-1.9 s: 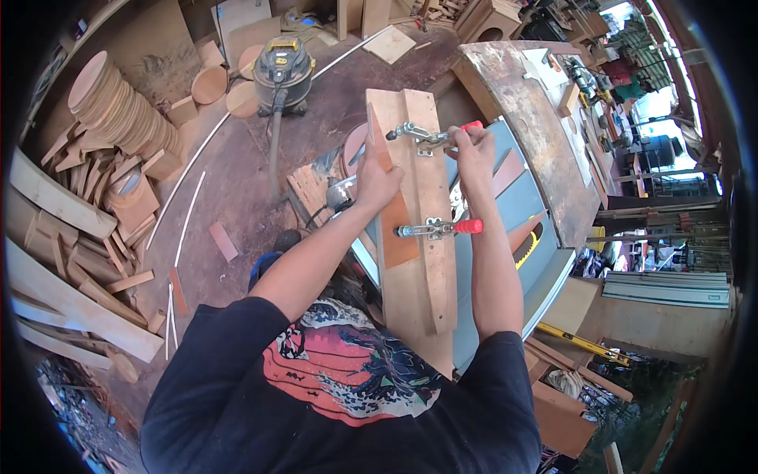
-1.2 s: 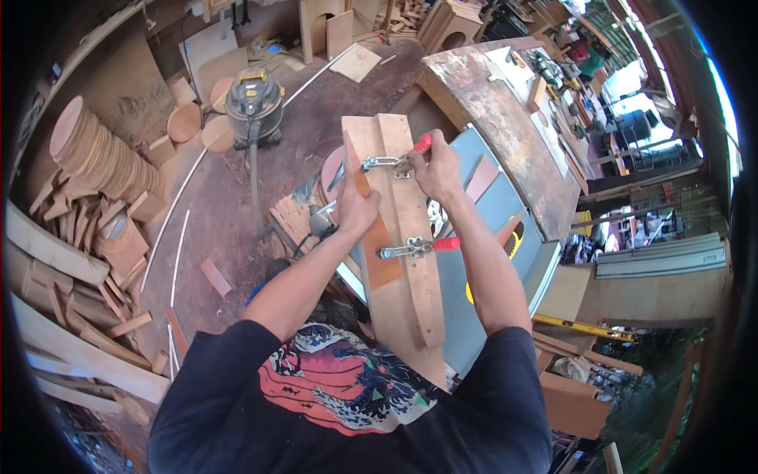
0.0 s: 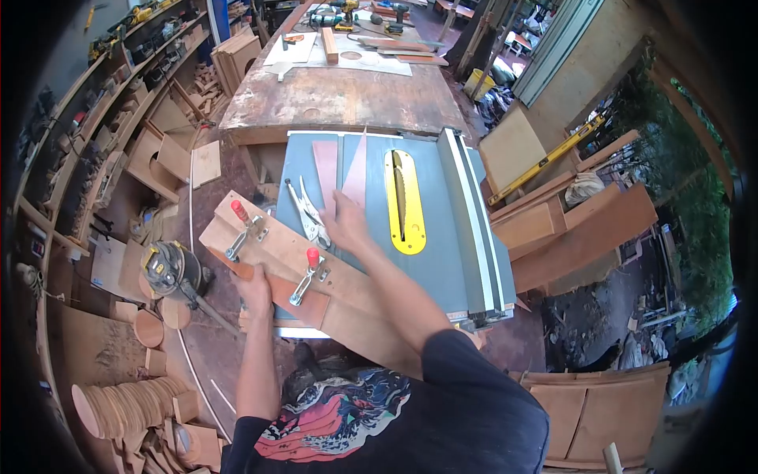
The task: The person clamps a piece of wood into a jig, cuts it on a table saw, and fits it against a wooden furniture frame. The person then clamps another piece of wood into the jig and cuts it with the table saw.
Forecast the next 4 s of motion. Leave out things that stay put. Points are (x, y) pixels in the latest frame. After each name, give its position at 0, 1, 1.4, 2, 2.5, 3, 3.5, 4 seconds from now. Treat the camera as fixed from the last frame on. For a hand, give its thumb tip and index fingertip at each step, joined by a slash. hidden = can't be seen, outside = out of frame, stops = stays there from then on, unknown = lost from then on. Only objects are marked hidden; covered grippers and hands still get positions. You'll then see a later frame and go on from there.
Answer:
plywood jig with red toggle clamps: (322, 288) (406, 410) (449, 422) (452, 392) (451, 377) (451, 370) (452, 364) (454, 345)
orange-brown tapered wood piece: (282, 292) (374, 394) (431, 375) (428, 338) (426, 319) (426, 310) (426, 305) (437, 294)
left hand: (258, 266)/(240, 259) (372, 363)/(356, 340) (432, 376)/(425, 350) (427, 345)/(418, 315) (427, 326)/(418, 293) (425, 319)/(420, 286) (423, 314)/(415, 285) (425, 302)/(414, 269)
right hand: (322, 213)/(337, 193) outside outside outside/(456, 466) (452, 465)/(451, 454) (453, 460)/(452, 447) (452, 456)/(452, 445) (454, 435)/(453, 426)

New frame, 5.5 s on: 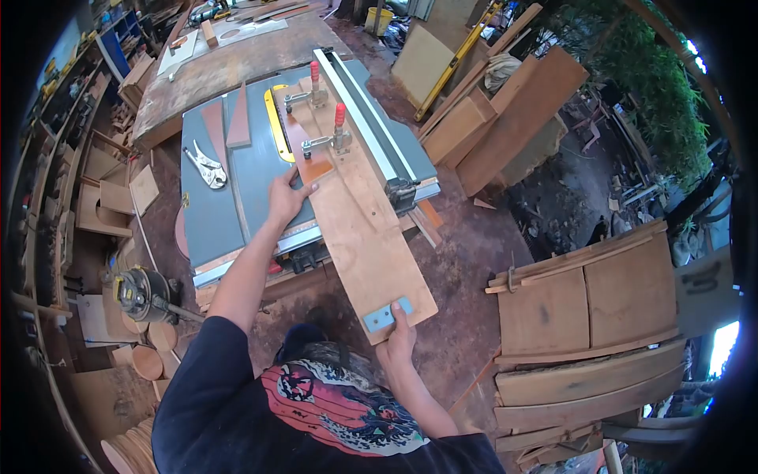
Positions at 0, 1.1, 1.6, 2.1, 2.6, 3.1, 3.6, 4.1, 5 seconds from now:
plywood jig with red toggle clamps: (351, 199) (338, 165) (339, 165) (339, 166) (340, 166) (342, 177) (344, 177) (347, 188) (343, 188)
orange-brown tapered wood piece: (307, 152) (297, 119) (298, 117) (297, 117) (298, 118) (301, 128) (302, 127) (303, 138) (303, 146)
left hand: (316, 186)/(302, 161) (305, 160)/(291, 163) (301, 174)/(294, 161) (304, 180)/(297, 163) (304, 183)/(297, 164) (310, 200)/(302, 179) (312, 200)/(302, 179) (315, 215)/(306, 191) (358, 261)/(320, 245)
right hand: (393, 305)/(399, 298) (369, 273)/(377, 271) (370, 267)/(367, 270) (371, 271)/(367, 272) (372, 274)/(368, 274) (378, 293)/(373, 293) (379, 295)/(373, 297) (385, 311)/(378, 314) (442, 182)/(429, 181)

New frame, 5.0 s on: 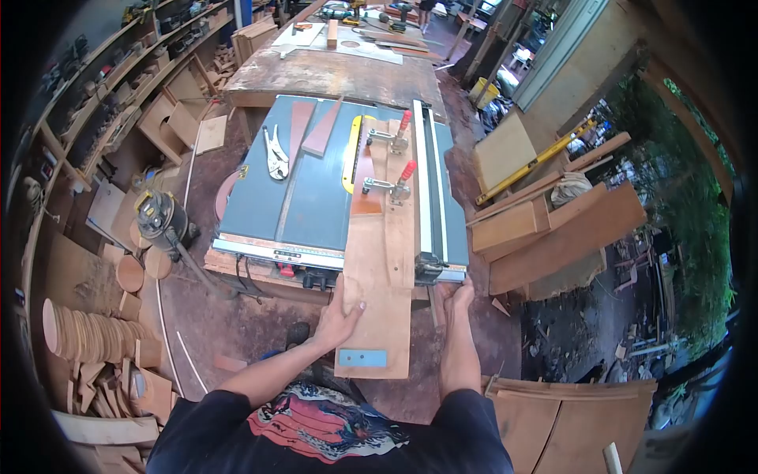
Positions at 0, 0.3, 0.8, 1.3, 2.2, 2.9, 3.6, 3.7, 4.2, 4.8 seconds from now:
plywood jig with red toggle clamps: (381, 239) (382, 251) (377, 252) (382, 245) (379, 252) stops
orange-brown tapered wood piece: (366, 186) (364, 195) (362, 202) stops
left hand: (362, 306)/(338, 276) (361, 321)/(335, 290) (360, 327)/(333, 294) stops
right hand: (470, 273)/(459, 267) (462, 267)/(454, 257) (465, 245)/(453, 241) (468, 251)/(457, 247) (398, 286)/(390, 281) (379, 294)/(375, 285) (440, 283)/(439, 271) (447, 283)/(445, 271) (457, 275)/(451, 266) (442, 251)/(443, 252)

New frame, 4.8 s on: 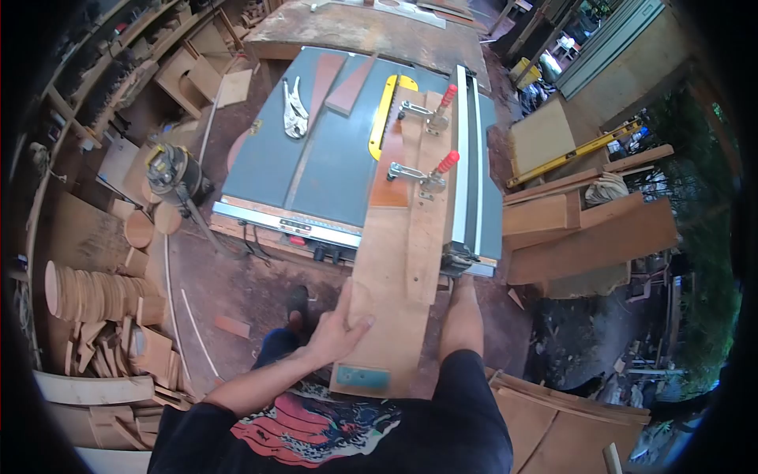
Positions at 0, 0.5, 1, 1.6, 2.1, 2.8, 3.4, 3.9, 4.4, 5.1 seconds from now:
plywood jig with red toggle clamps: (400, 237) (402, 241) (397, 276) (388, 365) (394, 369) (376, 354) (384, 318) (390, 285) (396, 263) (402, 221)
orange-brown tapered wood piece: (391, 175) (392, 174) (382, 212) (376, 313) (383, 322) (366, 291) (375, 254) (377, 219) (382, 200) (387, 157)
left hand: (368, 321)/(343, 280) (367, 324)/(344, 281) (345, 377)/(340, 326) (293, 351)/(298, 339) (268, 220)/(298, 232) (341, 321)/(346, 268) (353, 277)/(358, 224) (362, 242)/(368, 197) (368, 218)/(367, 189) (372, 230)/(368, 186)
right hand: (471, 237)/(471, 238) (411, 397)/(376, 375) (359, 415)/(369, 400) outside outside outside/(364, 469) (361, 453)/(367, 440) (360, 429)/(364, 416) (366, 409)/(370, 399) (378, 359)/(383, 351)

